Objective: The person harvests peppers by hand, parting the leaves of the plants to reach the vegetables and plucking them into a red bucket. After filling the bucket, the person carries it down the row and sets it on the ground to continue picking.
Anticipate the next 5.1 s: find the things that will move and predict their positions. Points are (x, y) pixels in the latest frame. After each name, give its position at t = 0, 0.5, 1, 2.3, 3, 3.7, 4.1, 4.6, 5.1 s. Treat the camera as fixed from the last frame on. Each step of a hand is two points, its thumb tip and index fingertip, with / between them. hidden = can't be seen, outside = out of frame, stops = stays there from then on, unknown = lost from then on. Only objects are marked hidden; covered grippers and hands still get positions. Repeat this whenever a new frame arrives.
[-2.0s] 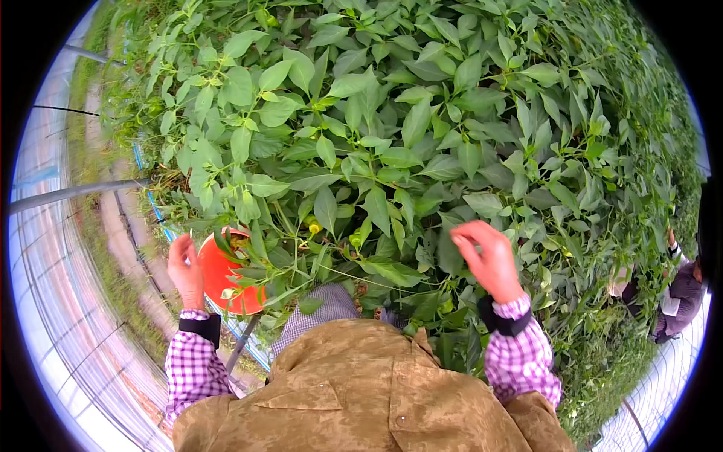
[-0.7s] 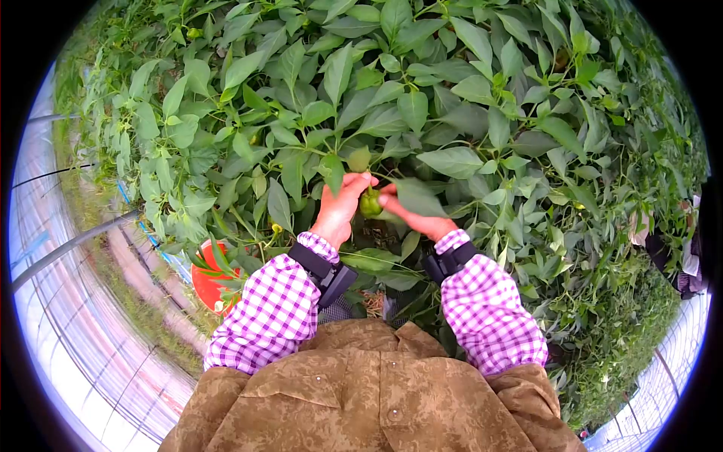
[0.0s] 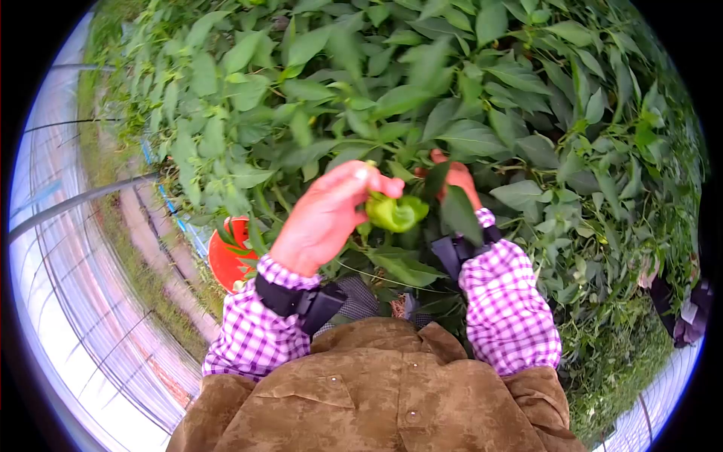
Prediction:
small green pepper: (395, 212) (212, 279) hidden hidden hidden hidden hidden hidden hidden
light green pepper: hidden hidden hidden hidden (329, 201) (209, 254) hidden hidden hidden
left hand: (364, 166)/(376, 183) (198, 265)/(204, 267) (332, 265)/(331, 239) (322, 175)/(331, 171) (317, 174)/(324, 177) (195, 232)/(203, 236) (212, 242)/(206, 224) (364, 281)/(379, 263) (317, 239)/(317, 220)
right hand: (430, 149)/(425, 158) (449, 174)/(438, 174) (445, 239)/(450, 239) (330, 172)/(334, 162) (322, 166)/(322, 172) (357, 252)/(361, 234) (412, 295)/(419, 258) (472, 317)/(474, 281) (464, 298)/(457, 261)

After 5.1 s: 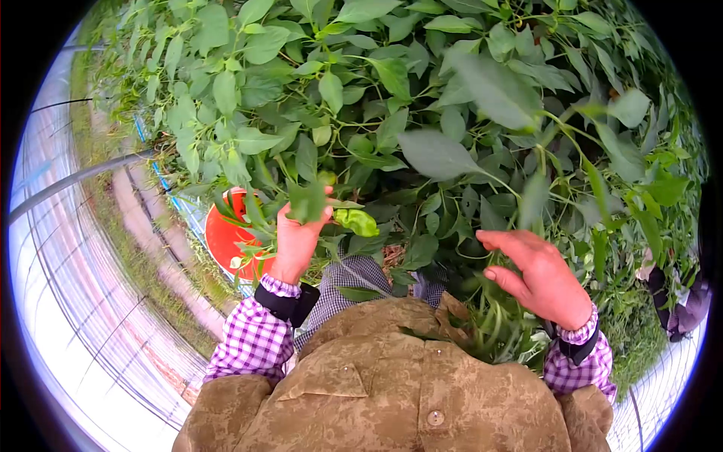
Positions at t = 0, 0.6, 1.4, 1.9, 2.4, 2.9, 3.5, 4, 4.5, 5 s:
green pepper: hidden hidden hidden hidden hidden hidden hidden hidden (453, 267) (256, 246)
left hand: (330, 210)/(330, 190) (314, 196)/(301, 179) (455, 238)/(475, 213) (452, 125)/(471, 75) (443, 131)/(474, 103) (448, 267)/(455, 258) (454, 230)/(451, 208) (451, 220)/(451, 220) (456, 234)/(459, 233) (201, 247)/(210, 246)
right hand: (496, 274)/(489, 235) (457, 254)/(461, 218) (511, 141)/(517, 117) (399, 221)/(406, 219) (434, 233)/(441, 222) (478, 189)/(459, 195) (459, 203)/(452, 203) (450, 219)/(447, 206) (456, 210)/(455, 193) (468, 259)/(456, 237)

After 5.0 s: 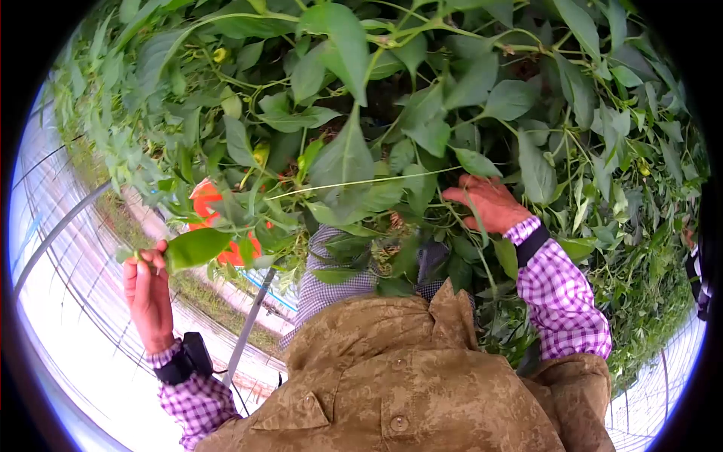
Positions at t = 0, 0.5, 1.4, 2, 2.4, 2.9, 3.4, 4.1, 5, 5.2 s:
green pepper: hidden hidden hidden hidden hidden (451, 280) (117, 238) hidden hidden hidden
left hand: (142, 263)/(151, 259) (192, 257)/(194, 254) (381, 227)/(374, 224) (393, 195)/(405, 193) (396, 199)/(402, 193) (397, 198)/(391, 178) (409, 234)/(394, 196) (418, 261)/(420, 248) (393, 16)/outside outside
right hand: (470, 220)/(452, 193) (470, 218)/(449, 202) (466, 184)/(446, 165) (402, 237)/(409, 206) (411, 224)/(408, 200) (427, 244)/(429, 236) (176, 252)/(133, 204) (433, 244)/(448, 242) (511, 255)/(507, 250) (522, 251)/(517, 252)

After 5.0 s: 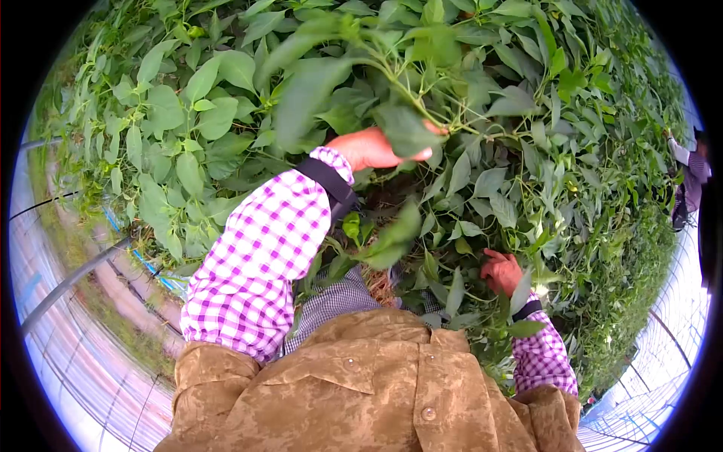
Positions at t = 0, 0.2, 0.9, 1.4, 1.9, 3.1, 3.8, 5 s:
yellowed pepper: hidden hidden hidden hidden hidden (574, 54) (566, 49) (624, 48)
left hand: (435, 154)/(446, 128) (404, 115)/(398, 79) (336, 305)/(340, 289) (337, 304)/(343, 285) (510, 142)/(511, 117) (524, 202)/(535, 178) (517, 210)/(529, 190) (512, 207)/(510, 193)
right hand: (490, 279)/(487, 276) (497, 274)/(494, 276) (492, 271)/(488, 272) (477, 270)/(474, 269) (526, 88)/(528, 77) (555, 67)/(555, 59) (580, 55)/(581, 53) (619, 65)/(618, 66)

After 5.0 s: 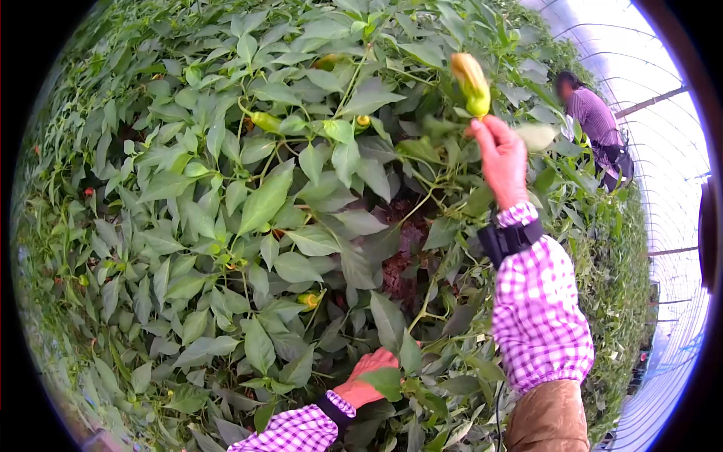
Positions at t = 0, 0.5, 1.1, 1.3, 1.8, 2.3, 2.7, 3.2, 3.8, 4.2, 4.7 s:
long curved green pepper: hidden hidden hidden (305, 259) hidden hidden hidden hidden (243, 352) (110, 391) (167, 329)
left hand: (399, 379)/(395, 361) (399, 382)/(413, 347) (323, 317)/(339, 289) (256, 280)/(267, 240) (231, 289)/(232, 257) (265, 300)/(267, 286) (301, 274)/(305, 269) (303, 273)/(296, 269) (251, 369)/(238, 334) (88, 378)/(97, 356) (174, 306)/(177, 305)
right hand: (473, 122)/(473, 123) (394, 304)/(397, 274) (399, 371)/(390, 357) (400, 369)/(391, 353) (378, 312)/(368, 295) (293, 268)/(289, 252) (319, 273)/(319, 265) (312, 312)/(320, 312) (277, 309)/(271, 310) (244, 269)/(242, 244) (225, 271)/(218, 260)

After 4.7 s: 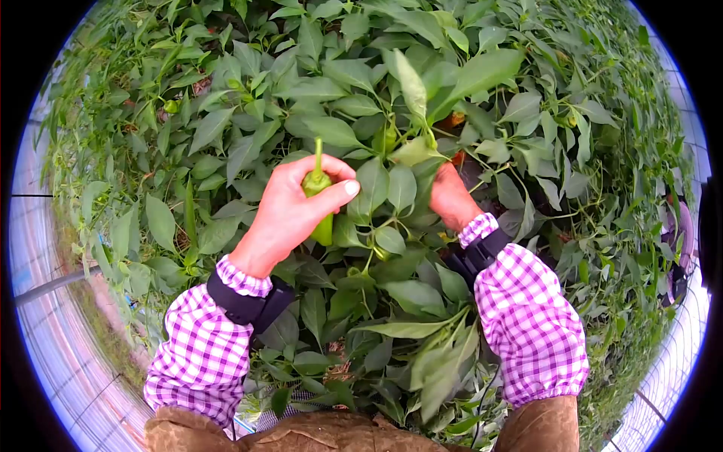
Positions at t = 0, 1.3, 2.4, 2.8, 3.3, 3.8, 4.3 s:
long curved green pepper: (319, 201) (320, 214) (94, 337) (158, 364) hidden hidden hidden
left hand: (356, 179)/(352, 179) (407, 200)/(405, 190) (72, 301)/(81, 286) (149, 360)/(142, 355) (173, 362)/(175, 360) (228, 343)/(216, 323) (246, 363)/(239, 348)
right hand: (402, 172)/(395, 157) (458, 203)/(450, 192) (489, 209)/(479, 191) (493, 206)/(477, 177) (516, 203)/(500, 185) (412, 213)/(381, 201) (432, 251)/(407, 226)

